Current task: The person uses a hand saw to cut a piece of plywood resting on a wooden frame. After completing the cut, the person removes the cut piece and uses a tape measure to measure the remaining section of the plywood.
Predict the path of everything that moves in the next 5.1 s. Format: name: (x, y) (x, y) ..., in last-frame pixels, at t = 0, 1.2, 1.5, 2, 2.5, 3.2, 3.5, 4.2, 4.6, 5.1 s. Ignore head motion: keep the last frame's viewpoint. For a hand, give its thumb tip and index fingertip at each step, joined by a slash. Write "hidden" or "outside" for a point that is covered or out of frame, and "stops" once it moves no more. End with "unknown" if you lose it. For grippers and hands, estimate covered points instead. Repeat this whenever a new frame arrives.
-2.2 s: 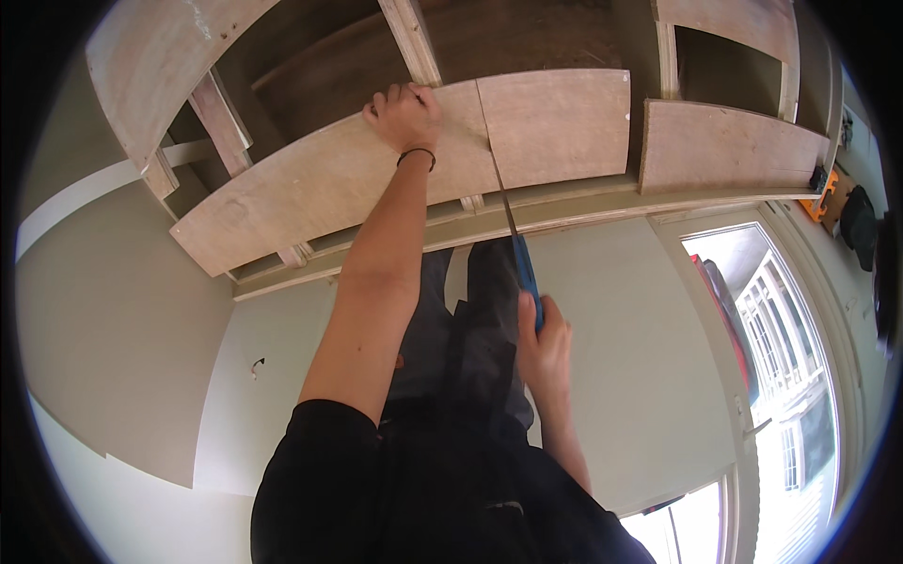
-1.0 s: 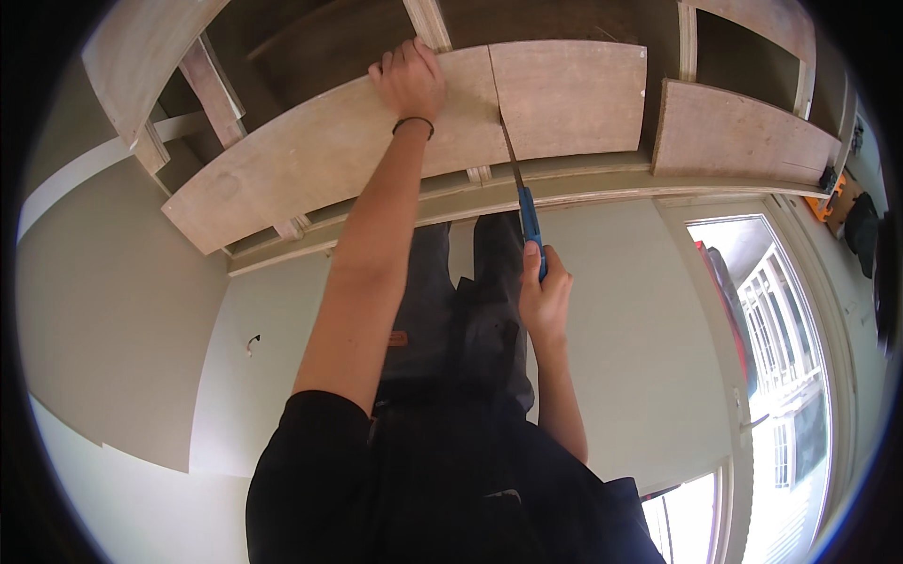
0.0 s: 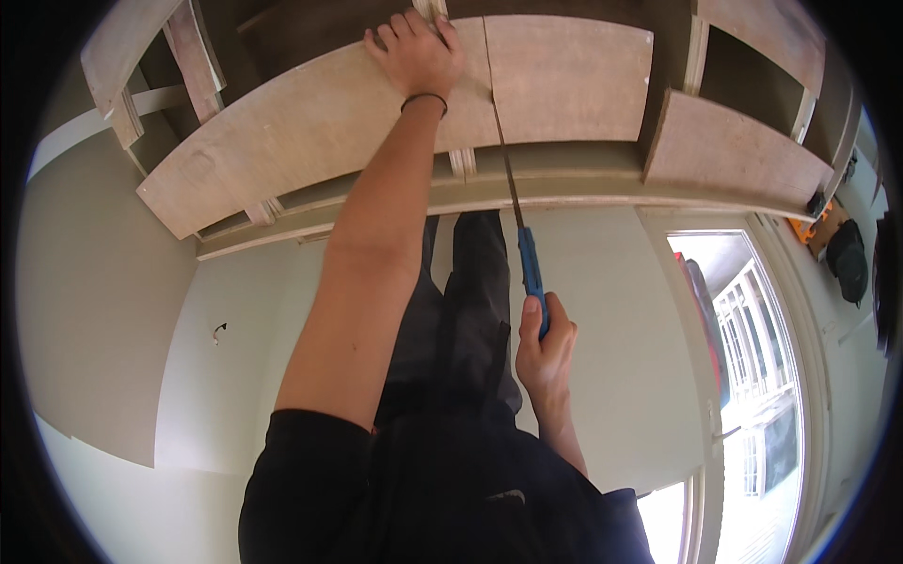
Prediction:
hand saw with blue handle: (523, 237) (519, 209) (511, 207) (503, 159) (495, 108) (515, 243) (506, 154) (497, 132) (496, 110) (507, 179)
right hand: (523, 294)/(529, 319) (515, 241)/(518, 263) (506, 252)/(512, 267) (497, 212)/(505, 225) (491, 152)/(497, 176) (509, 287)/(515, 297) (503, 197)/(508, 216) (494, 186)/(499, 198) (495, 157)/(500, 176) (505, 214)/(507, 227)

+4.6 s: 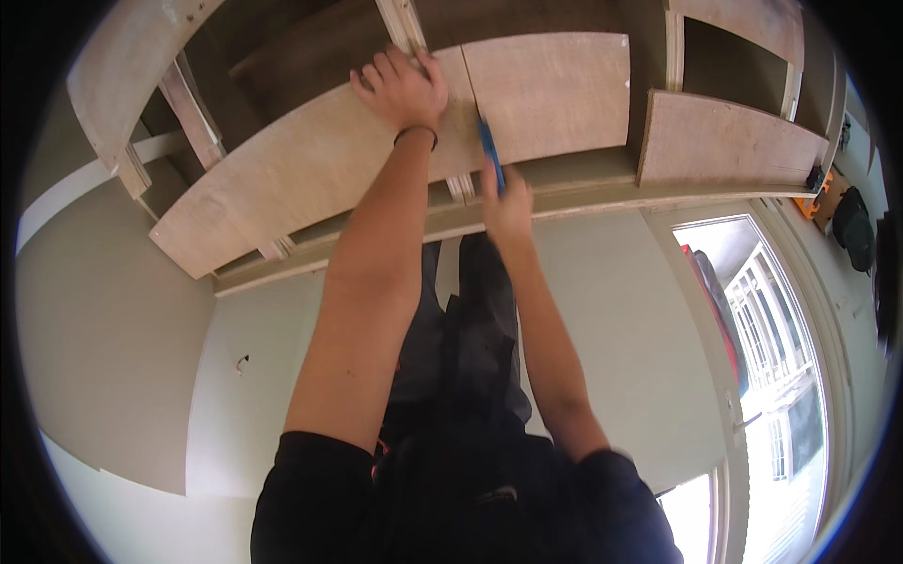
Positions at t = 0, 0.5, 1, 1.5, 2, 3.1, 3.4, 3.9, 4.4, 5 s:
hand saw with blue handle: (485, 134) (503, 200) (512, 228) (527, 217) (481, 91) (534, 232) (503, 146) (533, 229) (549, 260) (546, 270)
long plywood board: (323, 155) (322, 156) (318, 158) (316, 143) (315, 137) (317, 150) stops
left hand: (422, 54)/(396, 50) (420, 55)/(394, 50) (414, 40)/(389, 35) (392, 18)/(383, 24) (394, 21)/(387, 30) (418, 37)/(382, 21) stops
right hand: (488, 180)/(496, 197) (503, 235)/(508, 246) (514, 277)/(521, 296) (530, 281)/(543, 304) (493, 140)/(504, 156) (540, 282)/(544, 298) (512, 189)/(520, 207) (536, 265)/(539, 279) (553, 313)/(556, 322) (550, 326)/(552, 335)

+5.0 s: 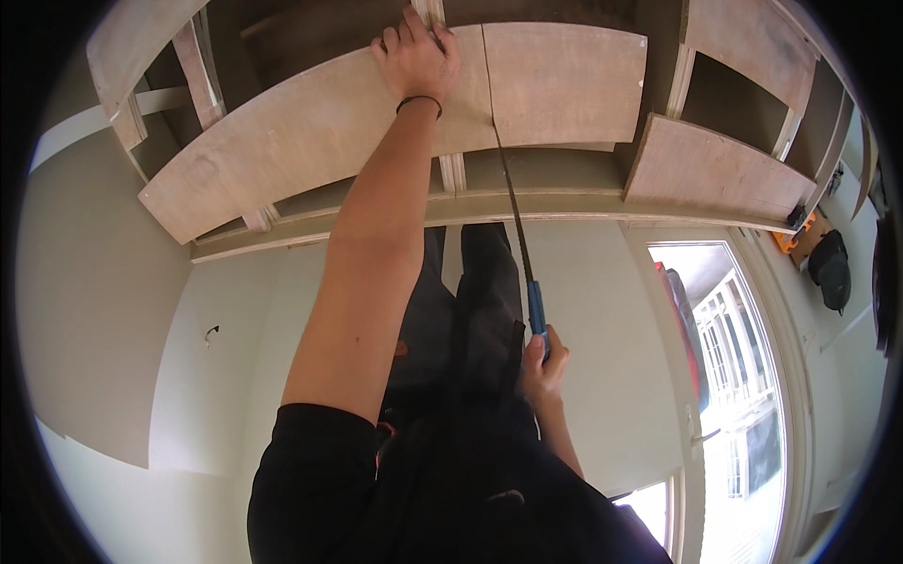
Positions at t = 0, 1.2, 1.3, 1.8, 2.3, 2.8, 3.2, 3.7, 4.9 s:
hand saw with blue handle: (528, 268) (543, 201) (542, 204) (502, 78) (541, 191) (546, 256) (515, 158) (503, 98) (499, 79)
long plywood board: (323, 121) (322, 105) (320, 105) (324, 105) (326, 103) (321, 108) stops
left hand: (438, 28)/(409, 9) (437, 6)/outside stops
right hand: (526, 322)/(526, 331) (549, 261)/(560, 294) (547, 263)/(558, 294) (508, 114)/(519, 140) (546, 221)/(550, 234) (543, 306)/(552, 310) (518, 209)/(527, 214) (507, 139)/(510, 160) (504, 116)/(508, 128)

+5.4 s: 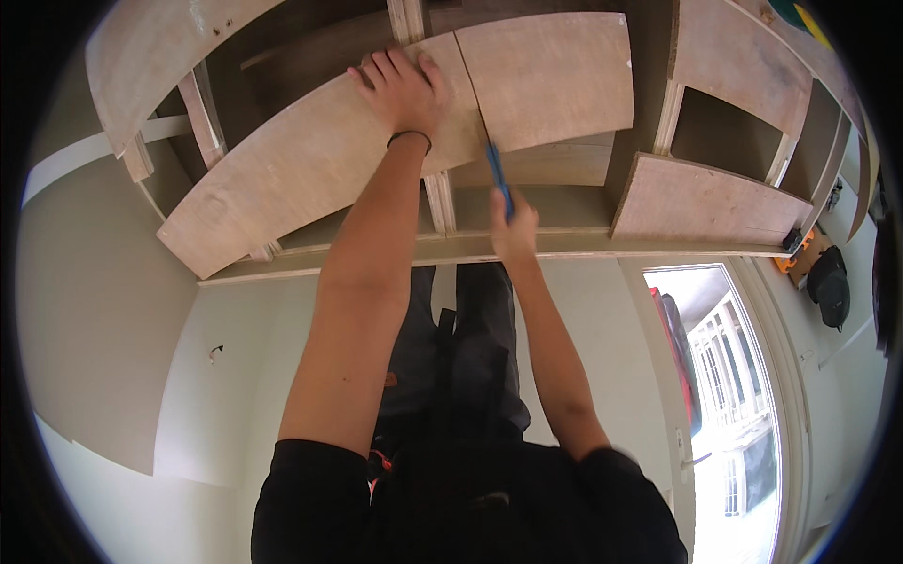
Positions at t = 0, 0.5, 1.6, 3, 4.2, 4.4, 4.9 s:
hand saw with blue handle: (494, 158) (525, 258) (530, 290) (499, 176) (512, 207) (506, 181) (516, 270)
left hand: (424, 58)/(395, 49) (424, 58)/(395, 47) (425, 59)/(397, 48) (426, 57)/(396, 46) (428, 62)/(398, 51) (428, 58)/(397, 44) (486, 38)/(470, 16)
right hand: (500, 212)/(504, 223) (526, 287)/(531, 297) (526, 334)/(531, 341) (501, 206)/(507, 222) (524, 270)/(534, 285) (511, 226)/(516, 242) (512, 316)/(525, 331)

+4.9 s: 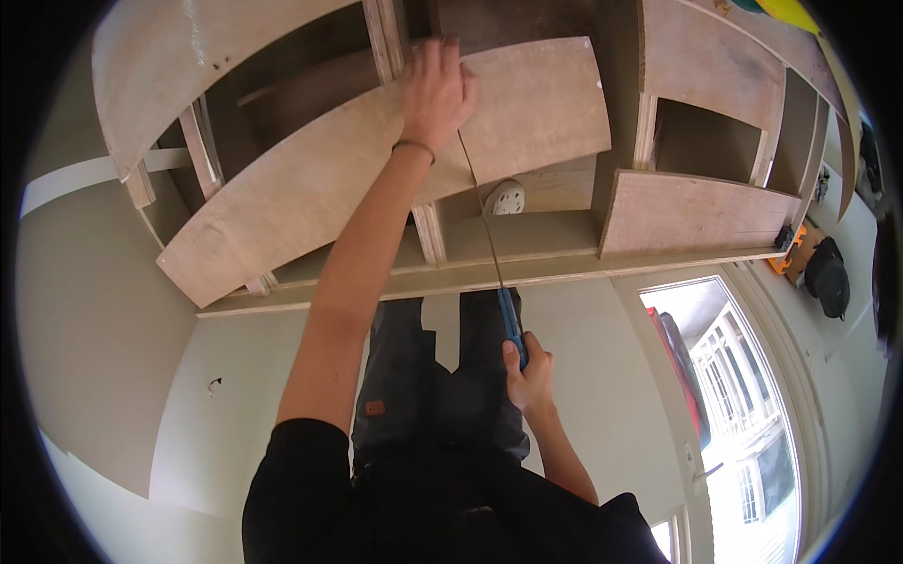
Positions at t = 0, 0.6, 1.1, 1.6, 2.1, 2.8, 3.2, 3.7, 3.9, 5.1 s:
hand saw with blue handle: (504, 293) (511, 300) (508, 287) (510, 287) (503, 268) (678, 203) (685, 212) stops
long plywood board: (310, 186) (311, 190) (314, 189) (313, 187) (310, 185) (260, 196) stops
small rectangular plywood piece: hidden hidden hidden hidden (549, 113) (442, 231) (430, 277) (401, 350) (397, 339) (483, 386)
left hand: (463, 69)/(447, 49) (478, 50)/(457, 76) (480, 49)/(461, 76) (475, 48)/(458, 79) (469, 44)/(454, 77) (356, 253)/(359, 268) (329, 332)/(341, 332) (305, 323)/(327, 339) (306, 309)/(329, 328) (355, 309)/(374, 338)
right hand: (503, 340)/(518, 355) (514, 353)/(523, 367) (508, 314)/(515, 333) (513, 329)/(522, 342) (500, 306)/(513, 317) (624, 201)/(628, 217) (577, 322)/(582, 292) (487, 453)/(500, 448) (473, 438)/(487, 421) (546, 502)/(541, 479)

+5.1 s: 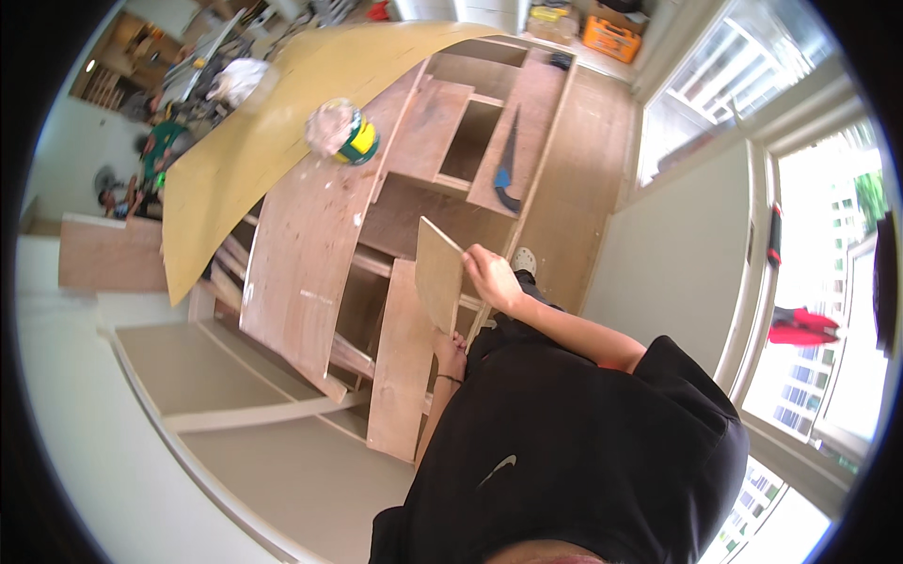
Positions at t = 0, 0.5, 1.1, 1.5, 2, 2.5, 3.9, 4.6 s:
small rectangular plywood piece: (439, 275) (400, 301) (423, 297) (438, 278) (452, 239) (462, 292) (429, 298) (478, 248)
left hand: (430, 326)/(448, 332) (400, 360)/(411, 348) (407, 355)/(420, 348) (411, 339)/(424, 331) (404, 275)/(418, 286) (433, 327)/(430, 330) (427, 332)/(418, 334) (440, 308)/(435, 306)
right hand: (466, 259)/(471, 262) (464, 278)/(469, 292) (500, 275)/(497, 276) (482, 245)/(474, 255) (471, 186)/(465, 177) (486, 250)/(476, 242) (445, 270)/(441, 259) (503, 220)/(512, 221)

